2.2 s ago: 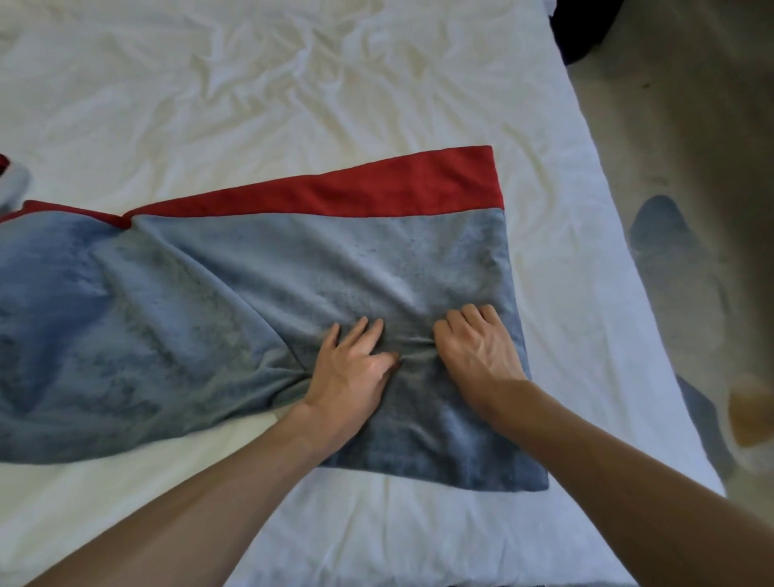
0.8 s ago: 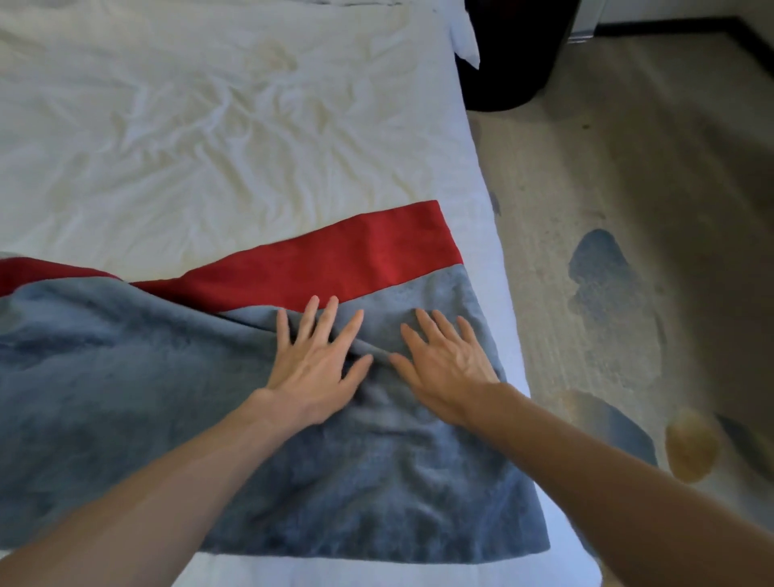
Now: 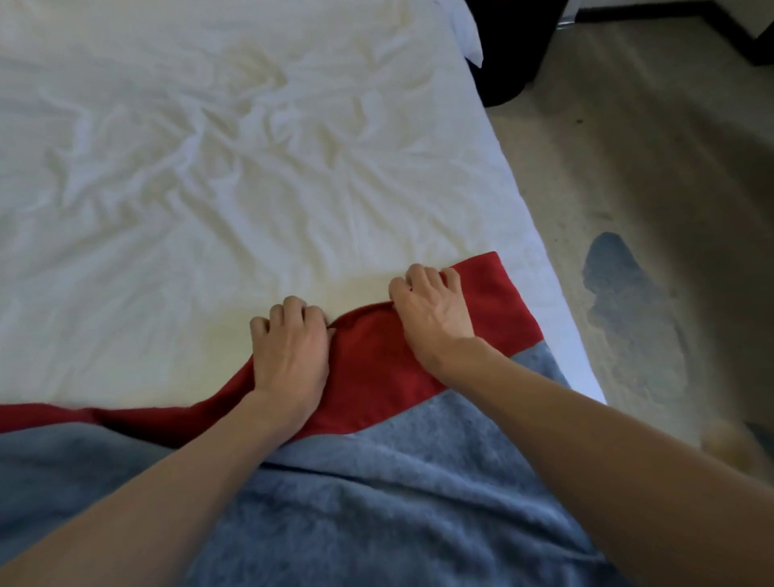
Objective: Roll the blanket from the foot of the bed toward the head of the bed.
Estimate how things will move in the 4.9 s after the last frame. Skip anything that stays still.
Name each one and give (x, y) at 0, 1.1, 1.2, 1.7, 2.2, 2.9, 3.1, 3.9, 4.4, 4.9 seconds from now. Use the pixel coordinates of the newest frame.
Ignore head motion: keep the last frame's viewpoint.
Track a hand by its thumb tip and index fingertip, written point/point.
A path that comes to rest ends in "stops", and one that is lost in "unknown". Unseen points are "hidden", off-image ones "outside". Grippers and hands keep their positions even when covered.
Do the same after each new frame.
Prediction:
blue-gray blanket with red border: (333, 478) (400, 409) (395, 414) (396, 450) outside outside outside outside outside outside
left hand: (326, 332)/(314, 328) (412, 266)/(402, 266) (404, 272)/(396, 268) (457, 340)/(439, 308) (550, 586)/(509, 495) outside outside outside outside outside
right hand: (420, 313)/(402, 294) (561, 260)/(554, 262) (556, 275)/(545, 265) (519, 332)/(526, 304) (604, 586)/(600, 530) outside outside outside outside outside

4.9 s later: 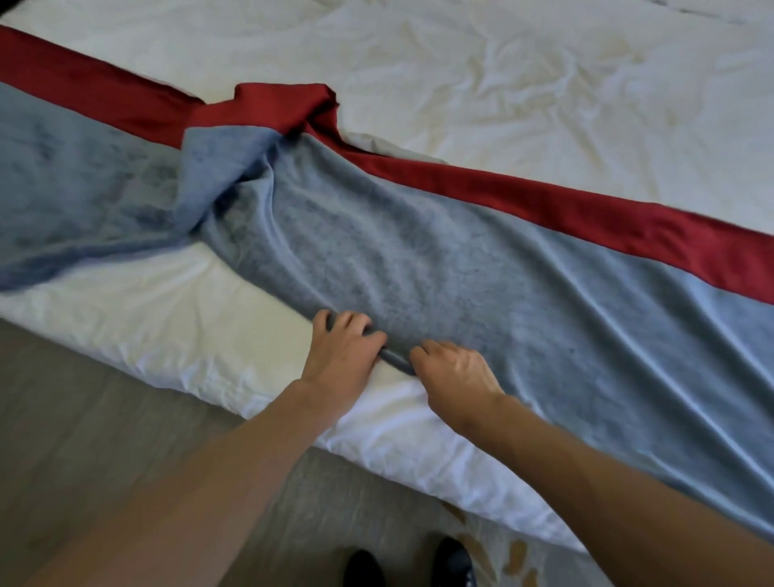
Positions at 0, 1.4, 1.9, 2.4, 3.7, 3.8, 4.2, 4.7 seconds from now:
blue-gray blanket with red border: (339, 230) (521, 327) (611, 358) outside outside outside outside (566, 338)
left hand: (368, 360)/(372, 357) (582, 479)/(556, 471) (711, 491)/(693, 467) outside outside outside outside (562, 389)/(560, 342)
right hand: (435, 372)/(420, 362) (625, 497)/(603, 479) (757, 491)/(745, 470) outside outside outside outside (646, 428)/(661, 414)

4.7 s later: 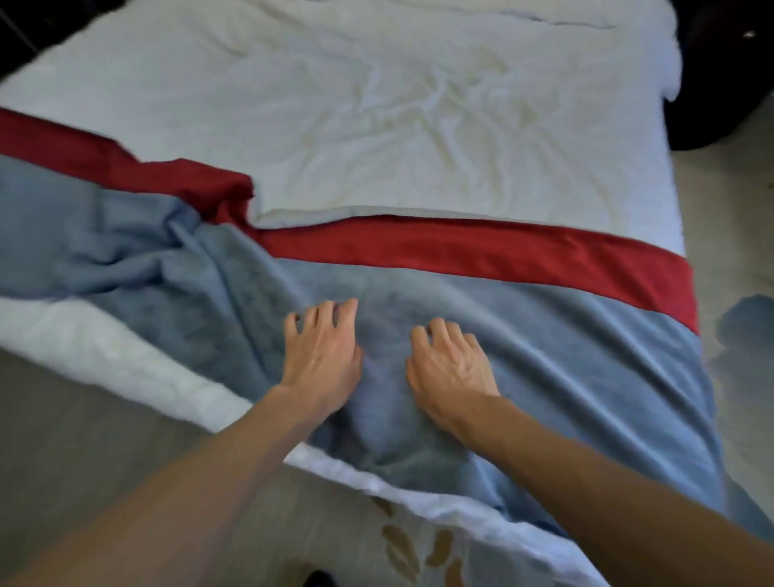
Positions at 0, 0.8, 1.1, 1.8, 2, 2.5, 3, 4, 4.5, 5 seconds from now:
blue-gray blanket with red border: (351, 303) (351, 303) (251, 257) (279, 246) (288, 253) (265, 240) (256, 268) (205, 275) (203, 281) (158, 261)
left hand: (348, 346)/(347, 306) (221, 262)/(230, 230) (258, 217)/(275, 198) (311, 158)/(308, 170) (324, 173)/(322, 173) (287, 178)/(288, 163) (240, 252)/(245, 221) (192, 356)/(193, 349) (167, 368)/(183, 369) (139, 294)/(152, 291)
right hand: (424, 378)/(429, 363) (312, 279)/(312, 266) (336, 232)/(321, 196) (384, 176)/(382, 182) (399, 186)/(396, 185) (331, 196)/(336, 185) (290, 290)/(295, 273) (253, 406)/(246, 374) (221, 408)/(222, 407) (178, 319)/(198, 311)

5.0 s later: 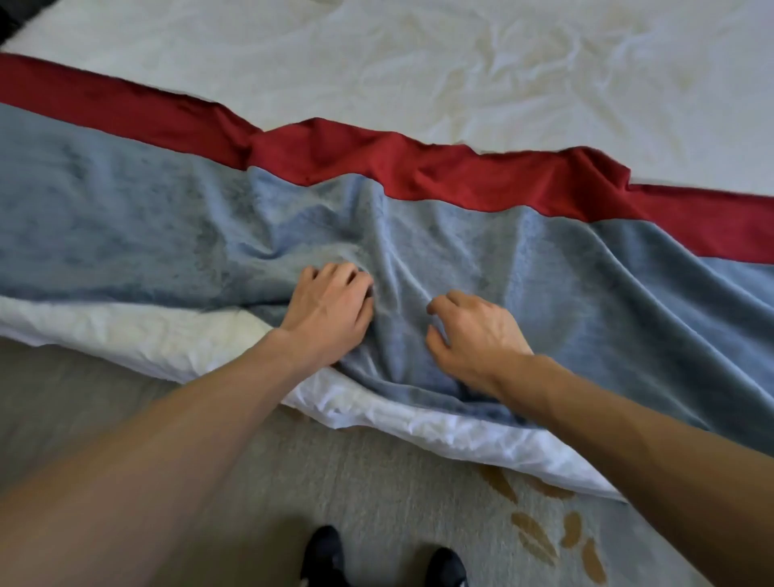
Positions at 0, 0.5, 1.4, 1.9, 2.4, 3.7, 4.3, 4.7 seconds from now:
blue-gray blanket with red border: (381, 254) (381, 254) (249, 206) (249, 188) (256, 195) (244, 219) (248, 228) (235, 231)
left hand: (370, 296)/(364, 290) (221, 209)/(226, 184) (248, 122)/(256, 115) (247, 90)/(247, 94) (251, 108)/(259, 95) (176, 296)/(196, 287) (184, 313)/(189, 303) (170, 342)/(171, 336)
right hand: (430, 323)/(434, 312) (281, 211)/(296, 201) (284, 136)/(292, 134) (317, 104)/(316, 101) (306, 122)/(319, 106) (257, 339)/(254, 325) (226, 348)/(230, 354) (207, 366)/(219, 371)

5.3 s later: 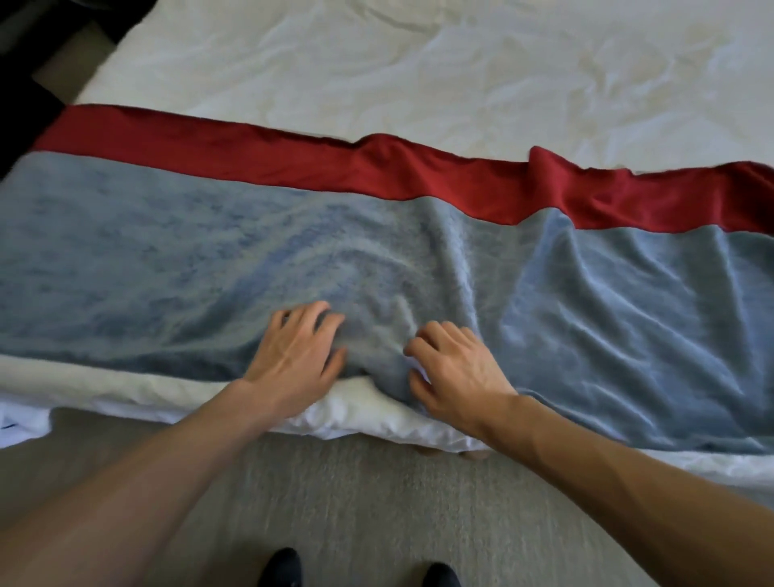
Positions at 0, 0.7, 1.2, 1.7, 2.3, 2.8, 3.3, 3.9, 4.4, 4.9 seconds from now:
blue-gray blanket with red border: (399, 278) (399, 278) (399, 278) (399, 278) (139, 227) (129, 218) (124, 212) (135, 214) (138, 218) (160, 222)
left hand: (340, 349)/(331, 328) (17, 280)/(22, 244) outside (22, 176)/(18, 164) (45, 154)/(42, 147) (32, 138)/(36, 146) (23, 132)/(27, 138) (69, 138)/(62, 116) (56, 151)/(48, 131) (30, 201)/(26, 170)
right hand: (419, 365)/(424, 364) (116, 295)/(144, 284) (81, 208)/(97, 188) (95, 148)/(101, 133) (115, 110)/(123, 114) (106, 98)/(114, 106) (99, 90)/(110, 98) (76, 113)/(98, 95) (72, 133)/(93, 111) (51, 200)/(68, 176)

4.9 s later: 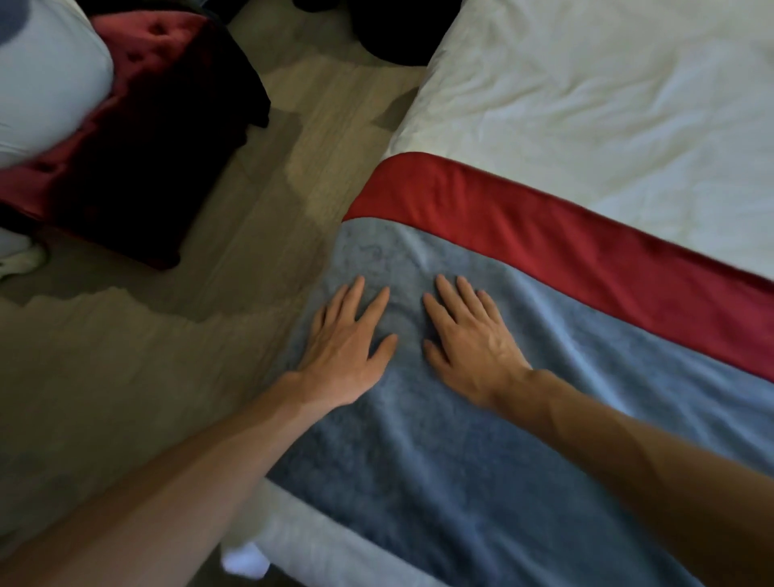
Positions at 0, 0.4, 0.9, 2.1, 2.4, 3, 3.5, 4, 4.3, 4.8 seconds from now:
blue-gray blanket with red border: (520, 369) (520, 369) (547, 401) (558, 409) (558, 409) (581, 412) (589, 408) (652, 440) stops
left hand: (395, 333)/(385, 281) (336, 426)/(341, 376) (328, 496)/(319, 481) (669, 437)/(629, 355) (686, 375)/(677, 320) (710, 254)/(695, 247) (750, 284)/(749, 237) outside outside outside
right hand: (425, 341)/(429, 294) (380, 435)/(393, 394) (366, 523)/(371, 515) (723, 452)/(722, 413) outside outside outside outside outside outside

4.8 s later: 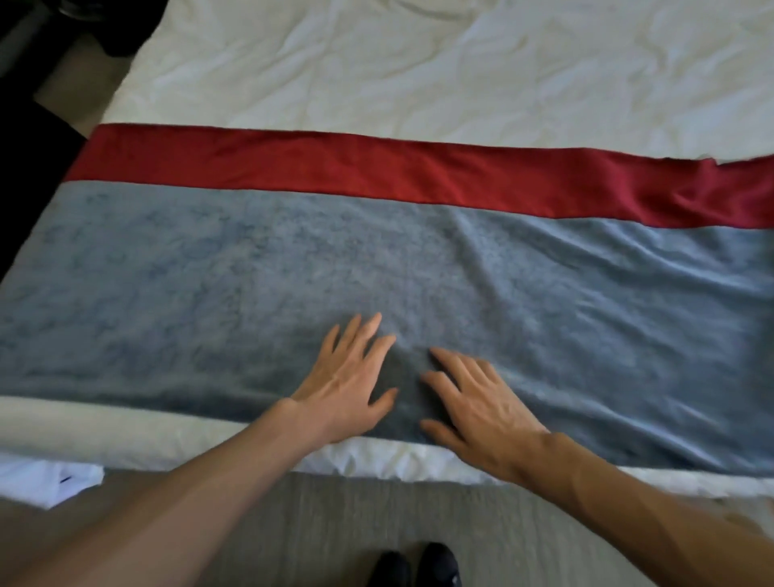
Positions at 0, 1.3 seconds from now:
left hand: (398, 386)/(385, 336) (557, 333)/(558, 280)
right hand: (423, 421)/(432, 382) (619, 323)/(610, 295)

